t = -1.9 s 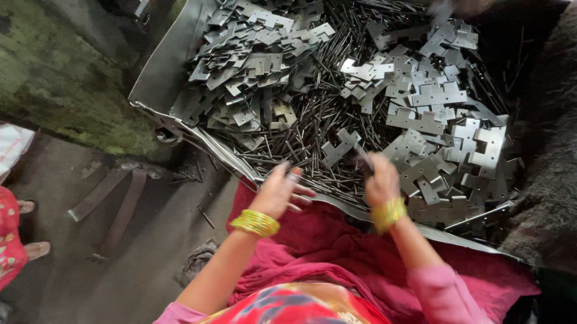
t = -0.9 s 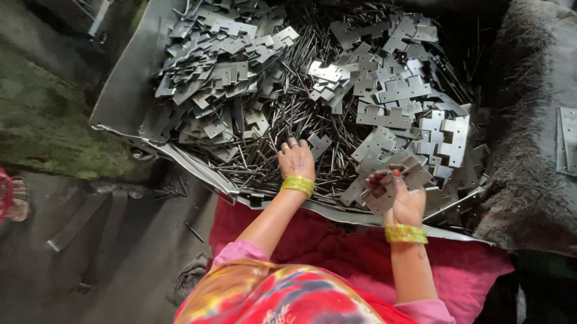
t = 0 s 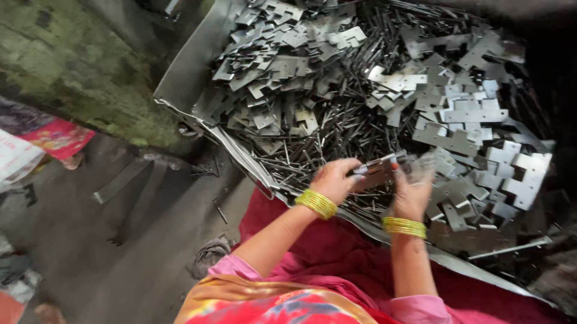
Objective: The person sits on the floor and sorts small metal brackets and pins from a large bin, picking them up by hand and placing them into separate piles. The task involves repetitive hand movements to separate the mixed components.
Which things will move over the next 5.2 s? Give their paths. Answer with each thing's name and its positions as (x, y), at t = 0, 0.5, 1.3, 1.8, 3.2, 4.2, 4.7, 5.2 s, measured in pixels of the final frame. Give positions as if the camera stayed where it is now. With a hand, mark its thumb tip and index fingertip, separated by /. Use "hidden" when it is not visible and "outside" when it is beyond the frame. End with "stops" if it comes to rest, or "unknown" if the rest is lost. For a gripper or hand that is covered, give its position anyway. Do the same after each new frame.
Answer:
steel hinge leaf: (383, 165) (439, 212) outside hidden hidden hidden hidden hidden
steel hinge leaf: (374, 177) (429, 215) outside hidden hidden hidden hidden hidden
steel hinge leaf: hidden hidden (325, 83) (328, 153) (401, 205) (369, 198) outside hidden
steel hinge leaf: hidden hidden hidden (405, 150) (418, 197) (376, 196) outside hidden
left hand: (361, 178)/(358, 170) (303, 106)/(299, 114) (316, 99)/(308, 97) (333, 157)/(334, 149) (391, 212)/(386, 182) (353, 149)/(349, 147) (285, 110)/(282, 113) (378, 192)/(374, 194)
right hand: (393, 167)/(416, 152) (440, 224)/(449, 214) outside (386, 149)/(381, 147) (448, 202)/(417, 176) (383, 206)/(385, 194) outside (408, 215)/(423, 179)

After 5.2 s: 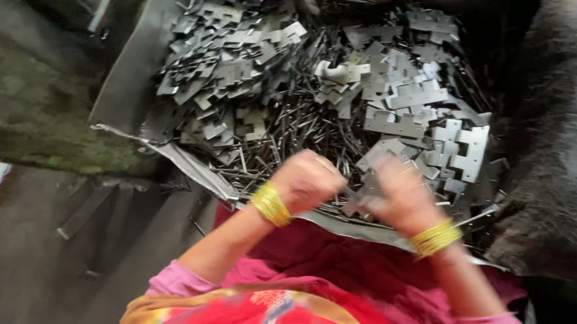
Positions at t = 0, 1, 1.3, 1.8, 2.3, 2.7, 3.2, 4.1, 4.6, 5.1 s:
steel hinge leaf: (379, 157) (432, 182) (389, 197) (340, 201) (321, 178) (454, 188) hidden hidden hidden hidden
steel hinge leaf: hidden hidden (337, 148) (331, 207) (317, 182) (444, 191) hidden hidden hidden hidden
steel hinge leaf: hidden hidden hidden hidden hidden hidden hidden (351, 142) (405, 207) (355, 199)
steel hinge leaf: hidden hidden hidden hidden hidden hidden hidden hidden (352, 115) (319, 190)
left hand: (332, 185)/(328, 188) (374, 167)/(360, 159) (324, 153)/(320, 148) (341, 177)/(344, 150) (299, 179)/(302, 174) (244, 89)/(243, 66) (297, 150)/(311, 137) (314, 151)/(319, 140) (348, 113)/(348, 118) (331, 163)/(330, 156)
right hand: (370, 201)/(377, 165) (432, 166)/(428, 160) (382, 186)/(380, 177) (351, 177)/(335, 174) (324, 185)/(323, 166) (459, 200)/(465, 188) (454, 157)/(447, 160) (361, 146)/(362, 144) (410, 189)/(403, 184) (359, 178)/(351, 176)

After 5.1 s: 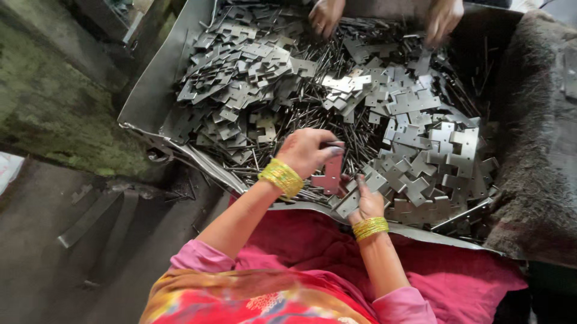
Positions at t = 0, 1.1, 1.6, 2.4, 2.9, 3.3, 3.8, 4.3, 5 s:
steel hinge leaf: (359, 193) (398, 198) outside hidden hidden hidden hidden hidden hidden
steel hinge leaf: (331, 171) (390, 201) outside hidden hidden hidden hidden hidden hidden
steel hinge leaf: hidden hidden hidden (349, 156) (557, 170) (490, 210) hidden hidden hidden
steel hinge leaf: hidden hidden hidden hidden hidden (338, 149) (244, 170) (286, 163) (371, 177)
steel hinge leaf: hidden hidden hidden hidden hidden hidden (356, 136) (354, 134) (389, 194)
left hand: (341, 150)/(339, 145) (321, 162)/(322, 158) (316, 155)/(320, 156) (284, 177)/(282, 163) (411, 143)/(417, 134) (320, 149)/(321, 141) (239, 173)/(235, 171) (258, 173)/(260, 171) (356, 156)/(357, 147)
right hand: (362, 175)/(354, 174) (399, 209)/(402, 199) (506, 137)/(552, 128) (355, 162)/(356, 163) (524, 161)/(518, 159) (516, 200)/(499, 185) (364, 145)/(365, 145) (359, 139)/(359, 139) (383, 185)/(381, 179)

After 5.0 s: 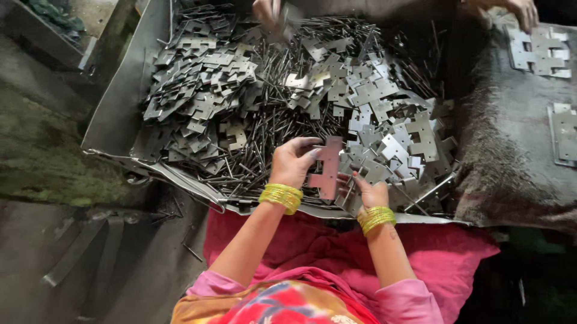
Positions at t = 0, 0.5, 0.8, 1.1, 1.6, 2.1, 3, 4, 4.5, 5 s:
steel hinge leaf: (328, 167) (250, 167) (299, 179) (295, 183) (291, 171) (305, 180) (520, 119) hidden hidden hidden
steel hinge leaf: (359, 183) (321, 166) (316, 170) (305, 177) (298, 164) (310, 177) (525, 119) hidden hidden hidden
steel hinge leaf: hidden hidden hidden hidden hidden hidden hidden (358, 144) (438, 191) (412, 189)
steel hinge leaf: hidden hidden hidden hidden hidden hidden hidden hidden (303, 139) (283, 194)
left hand: (320, 150)/(320, 141) (243, 161)/(242, 154) (299, 154)/(300, 148) (298, 173)/(287, 154) (297, 187)/(296, 186) (313, 175)/(317, 169) (307, 174)/(312, 165) (314, 154)/(313, 151) (297, 143)/(299, 139) (267, 187)/(270, 181)
right hand: (356, 175)/(354, 170) (314, 159)/(311, 157) (340, 151)/(312, 155) (315, 166)/(309, 163) (302, 165)/(302, 162) (324, 194)/(325, 179) (335, 190)/(336, 158) (354, 139)/(359, 141) (451, 174)/(447, 166) (418, 194)/(421, 192)

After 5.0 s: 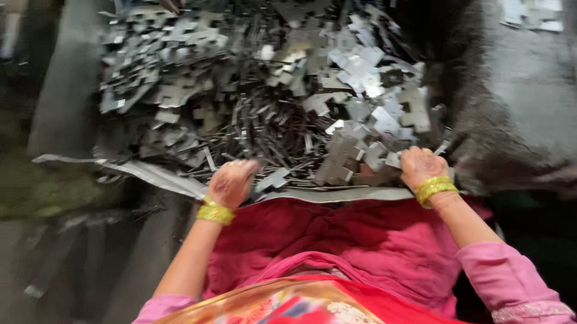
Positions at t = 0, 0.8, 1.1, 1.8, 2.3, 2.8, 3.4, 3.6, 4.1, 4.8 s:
steel hinge leaf: (401, 160) (328, 157) (323, 160) (297, 155) (393, 150) (531, 77) hidden hidden hidden hidden
steel hinge leaf: (271, 180) (260, 171) (271, 155) (294, 165) (386, 157) (526, 79) hidden hidden hidden hidden
steel hinge leaf: hidden hidden hidden hidden hidden hidden (293, 119) (289, 119) (380, 164) (295, 161)
steel hinge leaf: hidden (321, 103) (321, 103) (321, 103) (321, 103) (321, 103) (321, 103) (321, 103) (333, 98) (282, 180)
left hand: (253, 175)/(255, 168) (247, 174)/(252, 167) (259, 165)/(257, 150) (281, 173)/(282, 163) (172, 134)/(174, 140) (193, 124)/(182, 123) (224, 178)/(229, 171) (228, 178)/(234, 173) (321, 108)/(321, 96) (281, 180)/(273, 172)
right hand: (408, 165)/(411, 162) (337, 134)/(325, 132) (323, 139)/(315, 133) (301, 148)/(308, 124) (399, 162)/(402, 153) (507, 81)/(554, 64) (299, 123)/(301, 125) (294, 123)/(298, 121) (381, 144)/(373, 140) (287, 154)/(280, 147)

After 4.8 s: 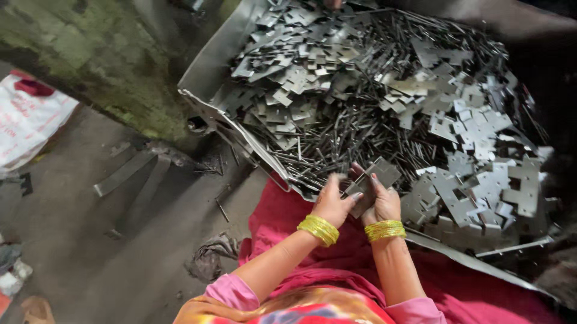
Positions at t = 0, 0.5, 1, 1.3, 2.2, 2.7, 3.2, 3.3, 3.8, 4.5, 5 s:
steel hinge leaf: (377, 183) (402, 189) outside hidden hidden hidden hidden hidden hidden hidden hidden
steel hinge leaf: (362, 193) (396, 192) outside hidden hidden hidden hidden hidden hidden hidden hidden
steel hinge leaf: hidden hidden (323, 141) (392, 215) hidden hidden hidden hidden hidden hidden hidden
steel hinge leaf: hidden hidden hidden hidden hidden (386, 172) (351, 163) stops
steel hinge leaf: hidden hidden hidden hidden hidden hidden (323, 157) (326, 153) (346, 163) (368, 197) (365, 193)
steel hinge leaf: hidden hidden hidden hidden hidden (435, 183) (405, 172) (421, 172) (394, 206) (384, 188) (368, 185)
left hand: (360, 193)/(355, 183) (312, 115)/(306, 106) (309, 144)/(311, 140) (367, 205)/(377, 206) (392, 187)/(387, 176) (378, 174)/(375, 164) (324, 144)/(317, 131) (317, 142)/(312, 132) (337, 163)/(339, 157) (359, 195)/(356, 181) (344, 193)/(354, 182)
right hand: (374, 172)/(367, 164) (407, 200)/(411, 190) outside (427, 226)/(430, 193) (442, 145)/(439, 142) (453, 167)/(454, 166) (398, 170)/(400, 173) (411, 172)/(411, 171) (395, 192)/(391, 185) (375, 187)/(371, 176) (377, 180)/(377, 157)

